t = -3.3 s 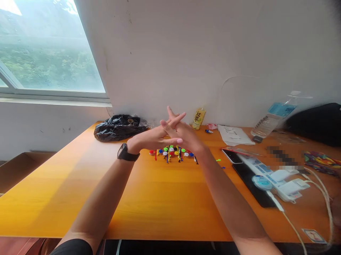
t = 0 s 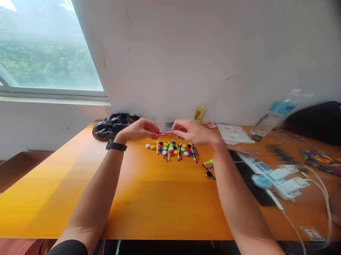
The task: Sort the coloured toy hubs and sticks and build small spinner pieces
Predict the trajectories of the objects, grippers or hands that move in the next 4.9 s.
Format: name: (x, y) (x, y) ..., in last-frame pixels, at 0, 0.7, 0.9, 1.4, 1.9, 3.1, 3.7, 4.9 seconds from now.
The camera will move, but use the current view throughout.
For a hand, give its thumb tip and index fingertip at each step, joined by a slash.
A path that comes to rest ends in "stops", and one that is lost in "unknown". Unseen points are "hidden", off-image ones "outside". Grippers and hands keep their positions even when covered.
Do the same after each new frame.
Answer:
red toy hub: (157, 136) (164, 132) (165, 130) (165, 127) (164, 124) (174, 127) hidden (213, 157)
red toy stick: (166, 135) (171, 132) (172, 132) (179, 127) (170, 125) (177, 128) (207, 151) (216, 156)
left hand: (160, 138)/(160, 134) (165, 136)/(167, 135) (165, 135)/(167, 135) (171, 130)/(173, 127) (164, 123)/(166, 120) (169, 130)/(169, 124) (149, 149)/(151, 144) (156, 144)/(157, 145)
right hand: (174, 133)/(175, 135) (170, 132)/(171, 134) (172, 131)/(172, 134) (175, 128)/(175, 130) (175, 116)/(170, 110) (175, 130)/(174, 130) (208, 154)/(210, 153) (201, 141)/(202, 139)

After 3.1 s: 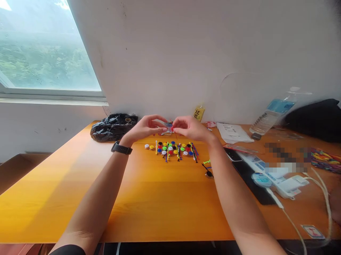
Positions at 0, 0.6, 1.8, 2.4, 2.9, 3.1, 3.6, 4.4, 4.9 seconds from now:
red toy hub: (173, 127) hidden (213, 157) stops
red toy stick: (173, 130) (206, 151) (215, 157) stops
white toy hub: (147, 146) (147, 145) hidden hidden hidden hidden (158, 128) (164, 127) (168, 128)
white toy stick: (157, 147) (157, 147) (157, 147) (158, 145) (158, 140) (166, 138) (167, 138) (167, 138) (177, 129)
left hand: (168, 130)/(168, 124) (148, 149)/(150, 145) (155, 144)/(156, 145) (154, 144)/(155, 146) (156, 138)/(154, 140) (164, 136)/(163, 138) (169, 135)/(164, 138) (171, 130)/(170, 129) (175, 132)/(176, 131)
right hand: (173, 130)/(173, 130) (208, 154)/(210, 153) (201, 141)/(201, 138) (201, 140)/(201, 137) (198, 136)/(197, 133) (186, 132)/(181, 126) (175, 133)/(173, 132) (176, 133)/(173, 133) (175, 127)/(172, 128)

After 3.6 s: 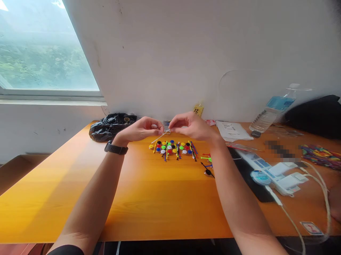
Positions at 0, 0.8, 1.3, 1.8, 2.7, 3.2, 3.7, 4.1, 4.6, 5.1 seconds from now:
white toy hub: (155, 127) (159, 126) (164, 126) (164, 127) (161, 127) (161, 128) (162, 120) (165, 121) (186, 123) hidden
white toy stick: (160, 137) (159, 137) (170, 127) (170, 126) (169, 127) (167, 128) (167, 115) (165, 117) (187, 123) hidden
left hand: (165, 134)/(161, 137) (168, 129)/(167, 128) (171, 130)/(173, 130) (171, 130)/(171, 130) (168, 132)/(168, 130) (166, 132)/(166, 130) (169, 124)/(166, 121) (171, 126)/(165, 123) (163, 128)/(164, 126) (153, 147)/(150, 145)
right hand: (171, 131)/(169, 130) (173, 131)/(170, 131) (172, 126)/(169, 127) (172, 125)/(169, 126) (173, 127)/(169, 128) (173, 127)/(167, 128) (170, 119)/(170, 112) (165, 123)/(165, 120) (186, 123)/(188, 121) unknown

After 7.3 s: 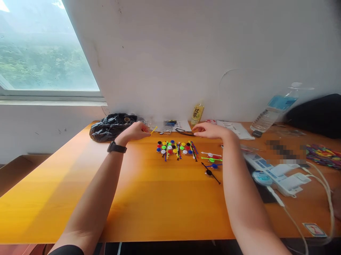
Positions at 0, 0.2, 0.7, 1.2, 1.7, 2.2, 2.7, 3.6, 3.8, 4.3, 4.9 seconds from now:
yellow toy hub: hidden hidden hidden (163, 129) (165, 127) (163, 127) (164, 128) (164, 128) (164, 130) (164, 125) (165, 119)
yellow toy stick: (163, 134) (165, 129) (169, 131) (167, 131) (169, 128) hidden hidden (168, 128) (168, 129) (170, 125) (165, 119)
right hand: (193, 136)/(191, 131) (179, 136)/(172, 125) (172, 131)/(173, 133) (170, 130)/(169, 131) (170, 126)/(172, 130) (170, 128)/(172, 131) (169, 127)/(171, 130) (170, 128)/(173, 131) (169, 128)/(172, 131) (173, 124)/(173, 127) (178, 110)/(173, 122)

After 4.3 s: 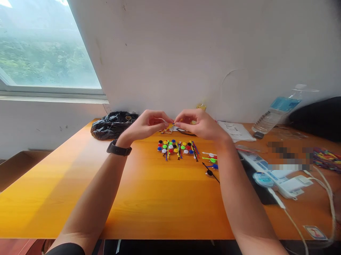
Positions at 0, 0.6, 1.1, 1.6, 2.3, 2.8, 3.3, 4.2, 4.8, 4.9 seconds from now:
yellow toy hub: (167, 125) (168, 118) (168, 119) (168, 117) (175, 122) (198, 133) (204, 143) (212, 157) stops
yellow toy stick: hidden hidden hidden (170, 118) hidden (197, 132) (204, 141) (215, 155) stops
left hand: (173, 127)/(174, 126) (169, 120)/(170, 117) (171, 121)/(167, 118) (169, 121)/(165, 118) (176, 125)/(173, 123) (173, 128)/(174, 127) (161, 137)/(163, 136) (161, 147)/(162, 143) (162, 144)/(162, 144) (161, 144)/(162, 143)
right hand: (175, 124)/(176, 126) (181, 110)/(175, 121) (177, 113)/(170, 112) (180, 110)/(177, 129) (175, 121)/(176, 124) (196, 136)/(198, 135) unknown

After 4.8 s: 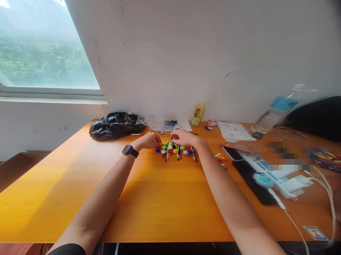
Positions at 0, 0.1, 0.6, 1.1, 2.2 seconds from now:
left hand: (162, 145)/(161, 145) (161, 145)/(161, 144) (159, 140)/(165, 142) (166, 149)/(165, 147) (156, 137)/(161, 135)
right hand: (173, 142)/(172, 142) (170, 142)/(169, 142) (168, 145)/(168, 144) (170, 146)/(166, 146) (166, 141)/(166, 141)

